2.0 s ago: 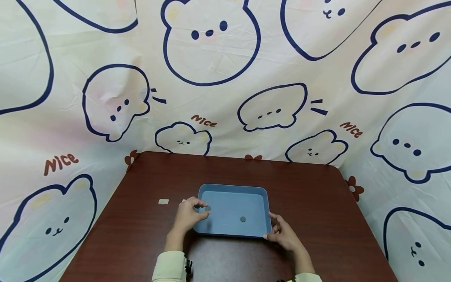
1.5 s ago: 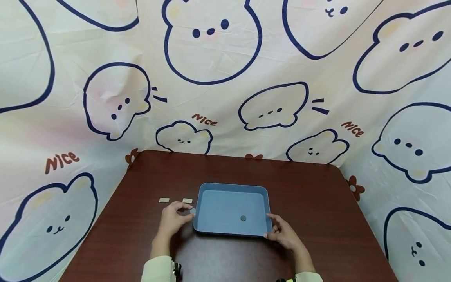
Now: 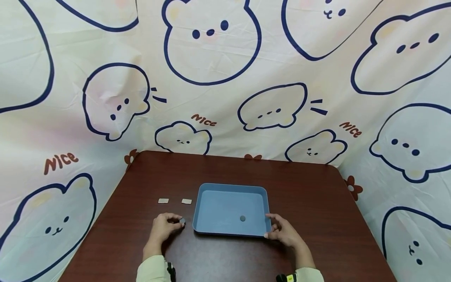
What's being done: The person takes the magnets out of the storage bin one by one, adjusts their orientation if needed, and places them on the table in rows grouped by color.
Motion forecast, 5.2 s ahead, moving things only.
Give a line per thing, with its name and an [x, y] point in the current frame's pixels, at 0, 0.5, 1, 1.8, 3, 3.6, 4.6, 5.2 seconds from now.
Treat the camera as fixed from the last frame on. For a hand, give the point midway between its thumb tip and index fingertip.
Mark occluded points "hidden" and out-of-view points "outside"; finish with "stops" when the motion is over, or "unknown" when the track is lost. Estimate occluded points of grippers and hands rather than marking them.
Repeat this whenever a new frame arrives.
left hand: [178, 222] [177, 221] [177, 221] [184, 213] [229, 208] [237, 215] [238, 220] [239, 220]

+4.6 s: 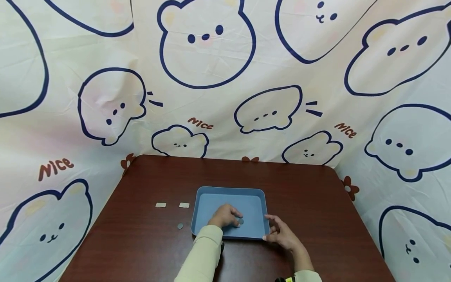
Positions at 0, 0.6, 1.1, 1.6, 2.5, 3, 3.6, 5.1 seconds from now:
small round gray magnet: [241, 222] [241, 222] [241, 222] [241, 222] [238, 218] [229, 219] [207, 219] [162, 226]
left hand: [236, 222] [237, 223] [237, 224] [237, 224] [234, 220] [225, 221] [203, 220] [157, 226]

